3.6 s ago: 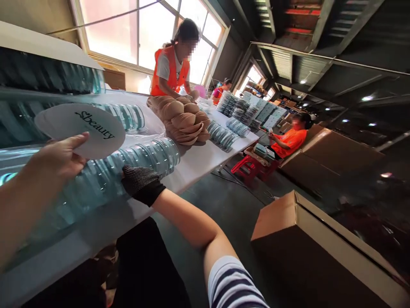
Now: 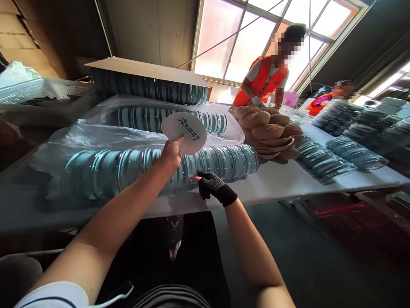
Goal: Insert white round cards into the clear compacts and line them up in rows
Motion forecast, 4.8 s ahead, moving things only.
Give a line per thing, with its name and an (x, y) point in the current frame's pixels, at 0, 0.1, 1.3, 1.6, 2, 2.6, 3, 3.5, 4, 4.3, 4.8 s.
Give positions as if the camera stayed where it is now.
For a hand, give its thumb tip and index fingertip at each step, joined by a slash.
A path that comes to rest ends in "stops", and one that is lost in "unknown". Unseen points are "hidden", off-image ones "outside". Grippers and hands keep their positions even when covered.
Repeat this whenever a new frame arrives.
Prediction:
stack of white round cards: (184, 133) (185, 131) (181, 144) (182, 139) (165, 126) (170, 129) (168, 129) (167, 131) (162, 139) (154, 133) (148, 130)
white round card: hidden hidden (191, 146) (214, 150) (212, 186) (185, 170) (187, 168) hidden hidden hidden hidden
white round card: hidden hidden hidden hidden hidden hidden hidden hidden (173, 141) (193, 145) (170, 169)
left hand: (186, 134)/(183, 128) (187, 134)/(184, 128) (186, 151)/(184, 149) (187, 148)/(185, 144) (169, 129)/(165, 121) (174, 133)/(171, 129) (171, 133)/(167, 128) (170, 133)/(165, 127) (173, 147)/(169, 143) (162, 140)/(160, 136) (151, 134)/(148, 126)
right hand: (194, 178)/(191, 182) (197, 172)/(201, 181) (200, 165)/(204, 148) (230, 158)/(227, 163) (229, 187)/(227, 179) (193, 176)/(190, 169) (193, 171)/(193, 174) (184, 181)/(180, 174) (187, 154)/(190, 136) (201, 158)/(205, 156) (174, 178)/(176, 170)

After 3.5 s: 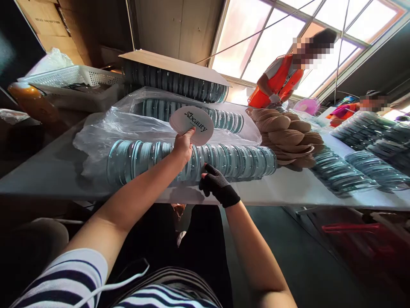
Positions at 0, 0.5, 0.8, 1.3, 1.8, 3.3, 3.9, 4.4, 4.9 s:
stack of white round cards: (192, 125) (190, 132) (184, 126) (176, 122) (177, 124) (151, 118) stops
white round card: hidden (200, 135) (218, 141) (191, 161) hidden hidden hidden hidden hidden
white round card: hidden hidden hidden hidden hidden (182, 185) (172, 161) hidden hidden
left hand: (195, 127)/(190, 122) (201, 141)/(195, 137) (192, 133)/(188, 129) (179, 127)/(176, 118) (179, 127)/(175, 119) (155, 121)/(151, 113) (156, 122)/(153, 113) (156, 122)/(151, 112) (161, 131)/(159, 130)
right hand: (203, 174)/(198, 167) (213, 149)/(217, 132) (227, 154)/(228, 153) (194, 170)/(195, 163) (192, 166)/(192, 168) (188, 191)/(189, 175) (178, 167)/(179, 168) (167, 179)/(164, 175) (171, 145)/(172, 127)

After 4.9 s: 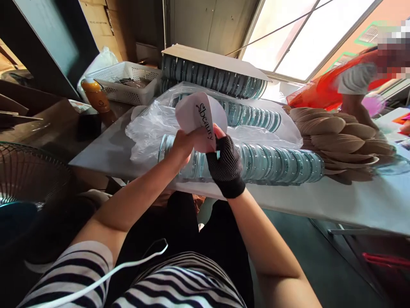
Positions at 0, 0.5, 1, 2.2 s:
stack of white round cards: (200, 117) (182, 113) (185, 113) (192, 118)
white round card: (201, 124) (204, 181) (197, 166) hidden
left hand: (208, 128)/(203, 126) (185, 118)/(183, 108) (188, 119)/(185, 111) (196, 122)/(193, 115)
right hand: (214, 142)/(216, 124) (214, 188)/(214, 171) (204, 167)/(205, 167) (202, 166)/(195, 171)

